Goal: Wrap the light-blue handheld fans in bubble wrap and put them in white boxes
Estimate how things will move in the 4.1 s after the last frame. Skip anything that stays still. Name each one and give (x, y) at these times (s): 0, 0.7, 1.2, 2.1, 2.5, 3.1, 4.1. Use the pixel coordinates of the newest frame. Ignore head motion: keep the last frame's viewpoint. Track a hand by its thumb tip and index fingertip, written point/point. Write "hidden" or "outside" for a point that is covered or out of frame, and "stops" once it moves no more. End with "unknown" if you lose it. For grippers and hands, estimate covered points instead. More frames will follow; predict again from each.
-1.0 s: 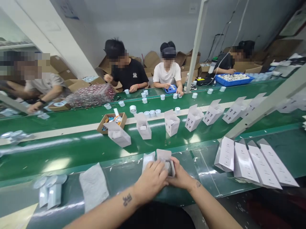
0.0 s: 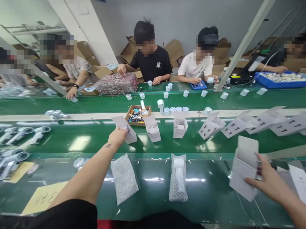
white product box: (126, 130) (132, 135) stops
white product box: (245, 169) (192, 164) (189, 173) (147, 161) (123, 133) (135, 127) (135, 127)
bubble-wrapped light-blue fan: (178, 177) (174, 171) (185, 183) hidden hidden (120, 130) (120, 130)
bubble wrap bag: (124, 178) (124, 178) (124, 178) (124, 178) (124, 178) (124, 178) (114, 197)
light-blue handheld fan: (90, 174) (90, 174) (90, 174) (90, 174) (90, 174) (100, 178) outside
left hand: (123, 134)/(125, 135) (167, 180)/(171, 168) (195, 182)/(199, 181) (133, 176)/(141, 172) (106, 139)/(112, 138) (102, 182)/(101, 179) (127, 198)/(125, 200)
right hand: (243, 173)/(252, 154) (198, 178)/(201, 163) (192, 182)/(191, 164) (193, 176)/(192, 168) (132, 204)/(122, 192) (114, 180)/(115, 185) outside/(133, 211)

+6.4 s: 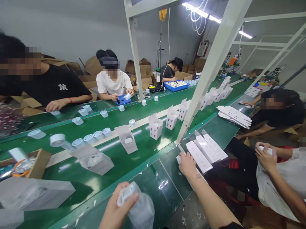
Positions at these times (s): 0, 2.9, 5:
white product box: (182, 160) hidden outside

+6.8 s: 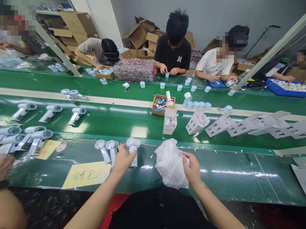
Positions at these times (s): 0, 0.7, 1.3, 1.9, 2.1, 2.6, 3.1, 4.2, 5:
bunch of bubble wrap bags: (171, 163) (186, 163) stops
light-blue handheld fan: (133, 151) (223, 183) (215, 191) (218, 195) (231, 203) (209, 168) (210, 161) stops
light-blue handheld fan: (112, 151) (112, 151) (112, 151) (112, 151) (112, 151) (113, 151) (113, 150) (200, 187) (209, 187)
bubble wrap bag: hidden (193, 162) (211, 159) (210, 172) (233, 197) (210, 171) (213, 163) stops
left hand: (137, 151)/(129, 145) (185, 170)/(186, 172) (197, 166)/(198, 168) (203, 176)/(203, 180) (220, 194)/(221, 198) unknown
right hand: (180, 157)/(178, 152) (222, 179)/(216, 174) (213, 181)/(206, 175) (217, 179)/(221, 188) (238, 187)/(235, 194) (206, 167)/(211, 157) (196, 170)/(196, 167) (214, 192)/(200, 176) (208, 180)/(203, 171)

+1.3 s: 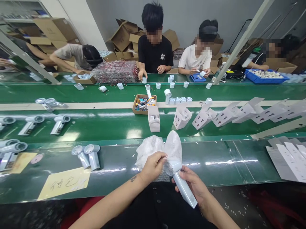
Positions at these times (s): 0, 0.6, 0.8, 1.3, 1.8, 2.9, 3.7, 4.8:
light-blue handheld fan: (181, 182) (182, 186) (189, 191) (186, 161) (183, 154) stops
light-blue handheld fan: (93, 156) (93, 156) (93, 156) (96, 156) (98, 156) (175, 181) (181, 179) (182, 173)
bubble wrap bag: (173, 151) (172, 165) (185, 185) (184, 164) (182, 155) stops
bubble wrap bag: hidden hidden hidden hidden hidden hidden (166, 150) (181, 171)
left hand: (166, 160)/(169, 162) (173, 169)/(173, 172) (180, 184)/(182, 187) unknown
right hand: (178, 173)/(177, 168) (183, 170)/(189, 179) (199, 175)/(200, 182) (183, 161)/(190, 150) (171, 164)/(173, 162) (173, 183)/(167, 169) (174, 172)/(175, 164) (196, 173)/(201, 182)

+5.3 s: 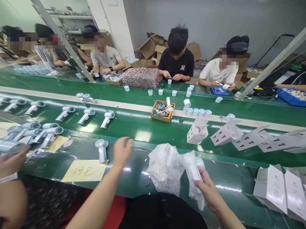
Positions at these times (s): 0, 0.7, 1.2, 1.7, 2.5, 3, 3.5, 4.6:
light-blue handheld fan: (193, 173) (190, 161) stops
light-blue handheld fan: (102, 150) (167, 154) (183, 184) (189, 186) (195, 199) (231, 180) (246, 160) outside
bubble wrap bag: (194, 177) (190, 162) stops
bubble wrap bag: hidden hidden (172, 154) (183, 151) (201, 204) (263, 187) (293, 164) outside
white product box: (271, 188) (271, 188) (271, 188) (271, 188) (271, 188) (271, 188) (263, 180) (262, 186)
left hand: (136, 146)/(132, 147) (162, 157)/(163, 161) (161, 159)/(161, 164) (176, 178)/(177, 183) (199, 185)/(190, 190) (206, 173)/(212, 165) (218, 147)/(203, 148) (255, 183)/(258, 162)
right hand: (193, 180)/(193, 169) (186, 154)/(180, 156) (183, 180)/(176, 169) (183, 171)/(185, 169) (188, 210)/(198, 181) (223, 176)/(222, 166) (248, 170)/(260, 157) (228, 183)/(237, 168)

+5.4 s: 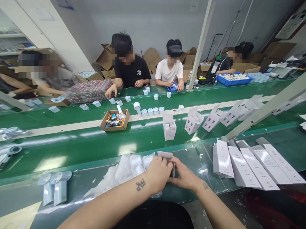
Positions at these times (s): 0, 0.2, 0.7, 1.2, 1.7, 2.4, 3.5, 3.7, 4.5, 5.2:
light-blue handheld fan: (149, 162) (149, 162) (149, 162) (147, 167) (141, 136) (163, 156) (125, 125) (129, 127) stops
light-blue handheld fan: (137, 167) (137, 167) (137, 167) (137, 167) (137, 167) (137, 167) (137, 167) (136, 168) (134, 150) (139, 157)
light-blue handheld fan: (168, 164) (166, 161) (159, 141) (153, 124) stops
bubble wrap bag: (149, 162) (149, 162) (149, 162) (148, 169) (140, 135) (163, 156) (125, 125) (129, 127) stops
bubble wrap bag: (137, 167) (137, 167) (137, 167) (137, 167) (137, 167) (137, 167) (137, 167) (136, 169) (132, 150) (137, 157)
bubble wrap bag: (168, 164) (166, 161) (159, 141) (153, 124) stops
white product box: (167, 163) (164, 163) (143, 126) (153, 125) stops
white product box: (223, 159) (223, 159) (216, 162) (171, 148) (158, 161) (163, 156) (126, 123) (129, 128) stops
white product box: (241, 167) (241, 167) (241, 167) (241, 167) (241, 167) (241, 167) (193, 150) (165, 150) (150, 163) (147, 155)
left hand: (163, 181)/(169, 167) (167, 178)/(168, 173) (146, 133)/(146, 134) (153, 189)/(162, 191) (148, 145)/(145, 142) (161, 166)/(163, 158) (137, 143)/(140, 144) (142, 189)/(152, 189) (141, 153)/(142, 153) (142, 167)/(146, 165)
right hand: (167, 182)/(165, 163) (186, 155)/(186, 144) (207, 147)/(212, 142) (174, 157)/(176, 145) (162, 164)/(165, 150) (162, 168)/(165, 152) (195, 153)/(196, 139) (168, 158)/(171, 145) (150, 170)/(151, 154) (156, 165)/(159, 149)

